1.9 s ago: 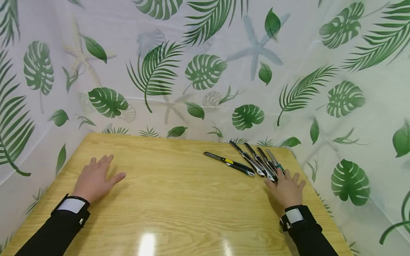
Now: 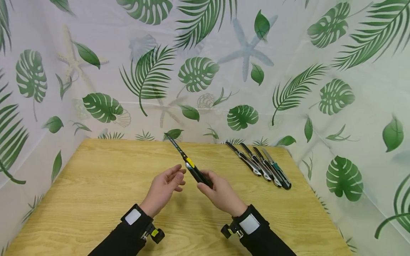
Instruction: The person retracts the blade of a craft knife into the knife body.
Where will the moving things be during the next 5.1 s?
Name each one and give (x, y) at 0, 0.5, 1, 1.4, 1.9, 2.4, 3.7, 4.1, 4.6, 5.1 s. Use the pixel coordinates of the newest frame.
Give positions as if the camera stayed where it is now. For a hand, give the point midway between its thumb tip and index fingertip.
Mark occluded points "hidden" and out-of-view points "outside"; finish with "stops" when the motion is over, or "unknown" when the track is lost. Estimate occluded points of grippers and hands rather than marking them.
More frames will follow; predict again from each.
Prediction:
black craft knife with yellow slider: (194, 171) (186, 184) (188, 188) (189, 188) (190, 190) (189, 190) (189, 192) (188, 193) stops
left hand: (191, 165) (192, 173) (194, 174) (194, 175) (197, 180) (198, 180) (195, 178) (194, 177) (191, 175) (190, 175)
right hand: (205, 173) (197, 188) (196, 182) (195, 183) (198, 187) (198, 188) (196, 191) (194, 190) (190, 191) (189, 194)

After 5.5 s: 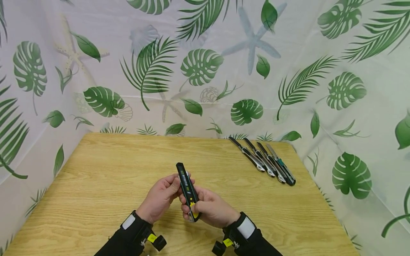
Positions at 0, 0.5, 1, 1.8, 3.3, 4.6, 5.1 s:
black craft knife with yellow slider: (188, 192) (189, 187) (188, 185) (157, 159) (146, 154) (142, 163) (142, 163)
left hand: (193, 172) (192, 173) (198, 181) (171, 158) (158, 162) (201, 204) (202, 206)
right hand: (193, 195) (194, 182) (198, 174) (195, 186) (195, 197) (252, 156) (257, 157)

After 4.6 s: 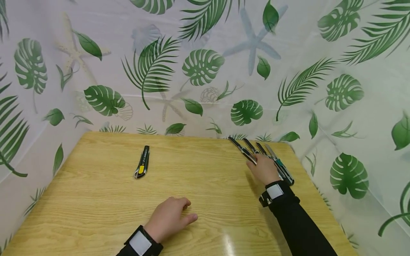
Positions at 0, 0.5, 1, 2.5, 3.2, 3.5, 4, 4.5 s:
silver and black craft knife: (247, 154) (247, 154) (247, 154) (190, 187) (195, 203) stops
left hand: (201, 203) (202, 205) (202, 205) (186, 171) (195, 180) stops
right hand: (252, 156) (256, 157) (256, 162) (204, 190) (198, 194) (199, 195) stops

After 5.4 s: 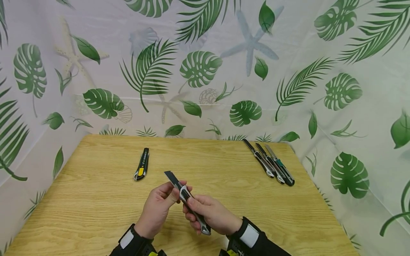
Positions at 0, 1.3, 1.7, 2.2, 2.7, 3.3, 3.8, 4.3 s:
silver and black craft knife: (191, 206) (190, 211) (191, 212) (189, 208) (184, 203) (187, 190) (185, 189) (174, 169)
left hand: (191, 179) (191, 180) (192, 181) (188, 178) (182, 174) (199, 192) (198, 190) (186, 172)
right hand: (195, 199) (192, 209) (192, 208) (190, 206) (192, 201) (198, 197) (199, 199) (202, 200)

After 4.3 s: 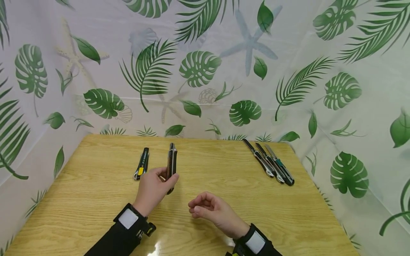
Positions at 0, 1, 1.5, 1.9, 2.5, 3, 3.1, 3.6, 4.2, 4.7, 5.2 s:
silver and black craft knife: (172, 167) (166, 158) (166, 157) (166, 157) (162, 163) stops
left hand: (185, 172) (176, 165) (176, 165) (176, 166) (180, 164) (195, 184) (197, 188) (199, 194) stops
right hand: (201, 199) (203, 198) (203, 199) (202, 200) (203, 199) (206, 199) (208, 198) (242, 168) (267, 157) (266, 161) (266, 165)

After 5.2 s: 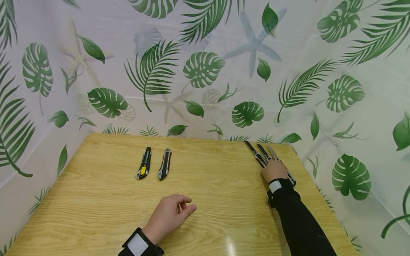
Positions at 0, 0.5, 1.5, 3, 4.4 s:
silver and black craft knife: (260, 159) (252, 157) (197, 182) (198, 203) (197, 203)
left hand: (202, 197) (201, 195) (192, 171) (201, 186) (196, 183)
right hand: (267, 166) (258, 159) (210, 185) (205, 200) (201, 200)

